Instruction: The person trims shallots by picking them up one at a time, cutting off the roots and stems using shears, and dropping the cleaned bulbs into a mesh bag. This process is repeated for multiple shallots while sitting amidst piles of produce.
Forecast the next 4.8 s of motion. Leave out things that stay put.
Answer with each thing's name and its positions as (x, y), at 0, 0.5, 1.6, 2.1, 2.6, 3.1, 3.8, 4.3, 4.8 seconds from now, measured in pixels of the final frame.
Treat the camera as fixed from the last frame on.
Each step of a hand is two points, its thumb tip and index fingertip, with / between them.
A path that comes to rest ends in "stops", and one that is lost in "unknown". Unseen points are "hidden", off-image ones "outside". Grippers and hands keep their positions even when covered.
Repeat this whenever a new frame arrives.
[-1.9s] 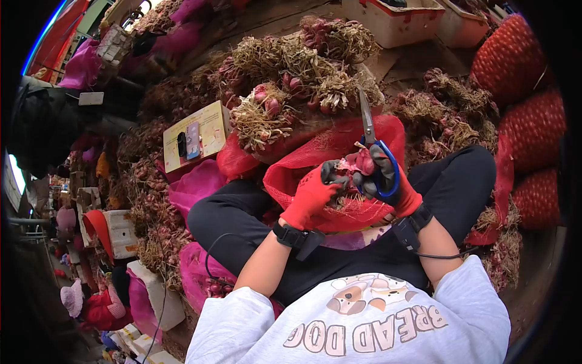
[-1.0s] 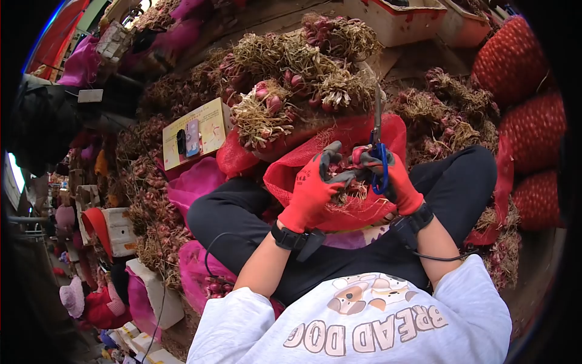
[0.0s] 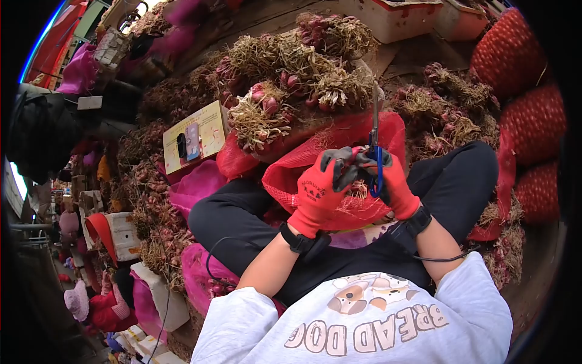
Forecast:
blue-handled shears: (376, 146) (401, 135) (362, 164) (365, 165) (365, 168) (368, 166) (371, 165) (366, 170) (363, 150)
shallot cluster with dry stems: (358, 155) (377, 138) (308, 147) (314, 157) (313, 161) (317, 165) (318, 165) (318, 162) (348, 168)
left hand: (350, 176)/(346, 154) (348, 189)/(348, 173) (298, 148)/(307, 138) (306, 158)/(313, 150) (308, 157)/(315, 148) (311, 163)/(322, 153) (316, 165)/(324, 151) (312, 157)/(318, 144) (340, 169)/(344, 157)
right hand: (367, 163)/(361, 152) (389, 145)/(380, 136) (362, 178)/(369, 162) (366, 175)/(369, 164) (364, 183)/(368, 167) (364, 186)/(363, 171) (366, 181)/(367, 168) (362, 183)/(365, 169) (359, 171)/(352, 167)

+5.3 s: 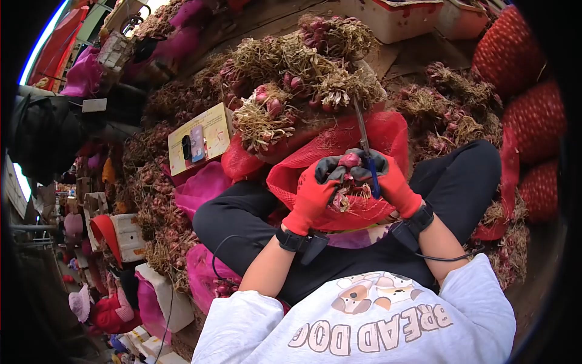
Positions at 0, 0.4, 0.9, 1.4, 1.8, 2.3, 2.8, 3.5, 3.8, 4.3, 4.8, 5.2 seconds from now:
blue-handled shears: (367, 152) (346, 171) (374, 148) (376, 139) (373, 144) (359, 165) (355, 163) (363, 152) (360, 154) (363, 165) (365, 166) (366, 169)
shallot cluster with dry stems: (349, 163) (342, 180) (352, 159) (363, 149) (361, 155) (351, 173) (350, 168) (349, 161) (347, 165) (307, 150) stops
left hand: (341, 174)/(343, 163) (339, 179)/(342, 170) (326, 167)/(328, 164) (286, 95)/(290, 93) (338, 154)/(338, 140) (344, 177)/(339, 165) (337, 168)/(348, 161) (350, 173)/(349, 152) (356, 179)/(351, 154) (320, 159)/(306, 140) (325, 161)/(311, 138) (324, 163)/(311, 138)
right hand: (355, 172)/(351, 157) (356, 180)/(355, 163) (361, 165)/(357, 149) (369, 158)/(364, 145) (368, 163)/(361, 147) (361, 177)/(361, 161) (361, 173)/(357, 152) (361, 170)/(358, 160) (360, 173)/(357, 166) (370, 175)/(374, 163) (368, 176)/(370, 165) (368, 180)/(370, 173)

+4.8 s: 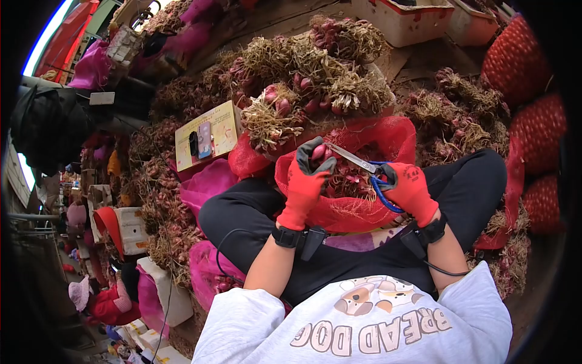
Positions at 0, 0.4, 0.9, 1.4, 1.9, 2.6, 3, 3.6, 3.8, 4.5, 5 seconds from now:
blue-handled shears: (372, 170) (373, 174) (372, 150) (374, 153) (368, 168) (380, 151) (384, 150) (381, 152) (386, 147) (388, 148) (383, 149)
shallot cluster with dry stems: (320, 152) (320, 152) (338, 163) (338, 175) (215, 297) hidden hidden hidden hidden hidden hidden
small shallot cluster with roots: hidden hidden hidden hidden hidden hidden hidden hidden (318, 100) (364, 169) (360, 171)
left hand: (333, 164)/(319, 140) (331, 165)/(320, 140) (349, 175)/(340, 151) (347, 188)/(342, 162) (222, 304)/(213, 292) (316, 127)/(315, 117) (307, 119)/(304, 99) (310, 106)/(304, 97) (322, 103)/(309, 97) (362, 186)/(356, 164) (360, 185)/(353, 166)
right hand: (374, 181)/(377, 170) (375, 185)/(376, 178) (361, 171)/(362, 153) (371, 168)/(367, 160) (369, 181)/(364, 174) (382, 168)/(391, 154) (384, 168)/(394, 153) (383, 170)/(392, 154) (387, 163)/(396, 148) (380, 167)/(368, 156) (372, 171)/(364, 155)

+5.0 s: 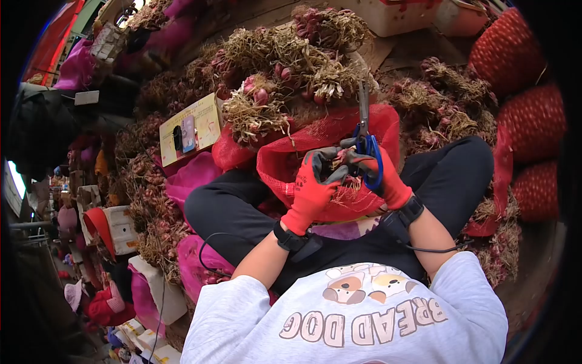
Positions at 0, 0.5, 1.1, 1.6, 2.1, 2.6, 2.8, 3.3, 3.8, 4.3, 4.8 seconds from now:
blue-handled shears: (365, 136) (365, 140) (361, 149) (357, 147) (362, 137) (357, 137) (363, 135) (356, 135) (366, 131) (375, 124) (348, 140)
small shallot cluster with roots: (342, 159) (348, 163) hidden hidden (347, 152) (339, 159) (339, 158) (339, 157) (337, 156) (346, 163) (332, 152)
left hand: (342, 173)/(335, 154) (347, 180)/(341, 168) (336, 163)/(330, 154) (331, 147)/(343, 152) (336, 155)/(337, 148) (325, 142)/(333, 139) (333, 153)/(343, 149) (332, 154)/(341, 154) (333, 158)/(339, 147) (342, 159)/(348, 148) (331, 157)/(334, 146)
right hand: (353, 158)/(345, 142) (349, 174)/(347, 164) (345, 158)/(350, 152) (343, 161)/(347, 154) (364, 148)/(357, 148) (352, 148)/(345, 152) (360, 148)/(352, 146) (350, 159)/(347, 149) (354, 151)/(352, 138) (363, 142)/(365, 132) (347, 160)/(346, 142)

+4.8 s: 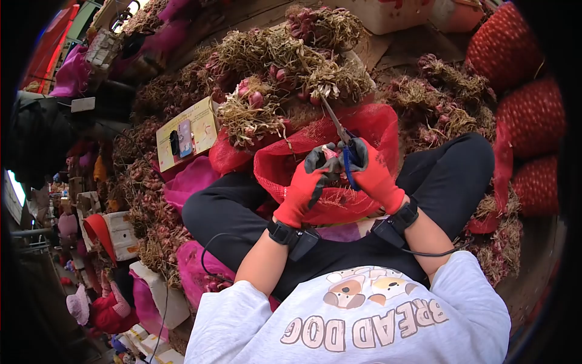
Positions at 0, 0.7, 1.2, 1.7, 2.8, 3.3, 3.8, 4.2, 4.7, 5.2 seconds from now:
blue-handled shears: (346, 142) (353, 138) (365, 135) (331, 162) (344, 158) (341, 162) (348, 159) (347, 163) (350, 145) (352, 144)
small shallot cluster with roots: (329, 155) (333, 155) (320, 146) (288, 143) (292, 143) (301, 148) (291, 141) (293, 144) (328, 158) (335, 156)
left hand: (328, 160)/(332, 148) (331, 167)/(332, 150) (308, 147)/(313, 143) (279, 144)/(283, 144) (276, 146)/(285, 136) (283, 154)/(294, 145) (289, 148)/(290, 138) (292, 154)/(296, 140) (322, 171)/(329, 158) (329, 173)/(330, 149)
right hand: (345, 163)/(343, 144) (346, 155)/(345, 144) (355, 148)/(354, 139) (331, 177)/(341, 162) (340, 172)/(347, 156) (337, 177)/(349, 162) (344, 175)/(353, 159) (345, 175)/(352, 164) (340, 171)/(338, 155) (345, 165)/(345, 153)

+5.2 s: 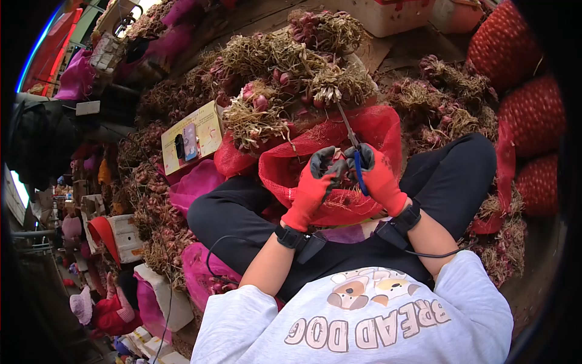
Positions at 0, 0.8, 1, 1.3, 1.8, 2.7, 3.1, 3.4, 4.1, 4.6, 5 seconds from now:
blue-handled shears: (355, 146) (366, 134) (362, 137) (355, 142) (353, 149) (365, 139) (363, 142) (366, 139) (364, 141) (335, 161) (336, 163)
small shallot cluster with roots: (338, 157) (333, 166) (323, 157) (332, 162) (339, 162) (341, 167) (341, 174) (333, 162) (327, 153) (300, 145) (303, 147)
left hand: (333, 174)/(333, 151) (327, 156)/(337, 151) (313, 152)/(318, 144) (335, 164)/(339, 156) (333, 165)/(333, 145) (346, 178)/(341, 151) (335, 170)/(340, 164) (323, 160)/(327, 153) (316, 157)/(316, 142) (298, 149)/(291, 137) (303, 153)/(295, 140)
right hand: (348, 166)/(348, 154) (364, 148)/(367, 134) (352, 155)/(355, 142) (347, 165)/(343, 152) (347, 161)/(344, 152) (349, 157)/(351, 149) (346, 163)/(348, 155) (355, 163)/(352, 154) (355, 158)/(356, 144) (334, 179)/(346, 162) (337, 178)/(347, 166)

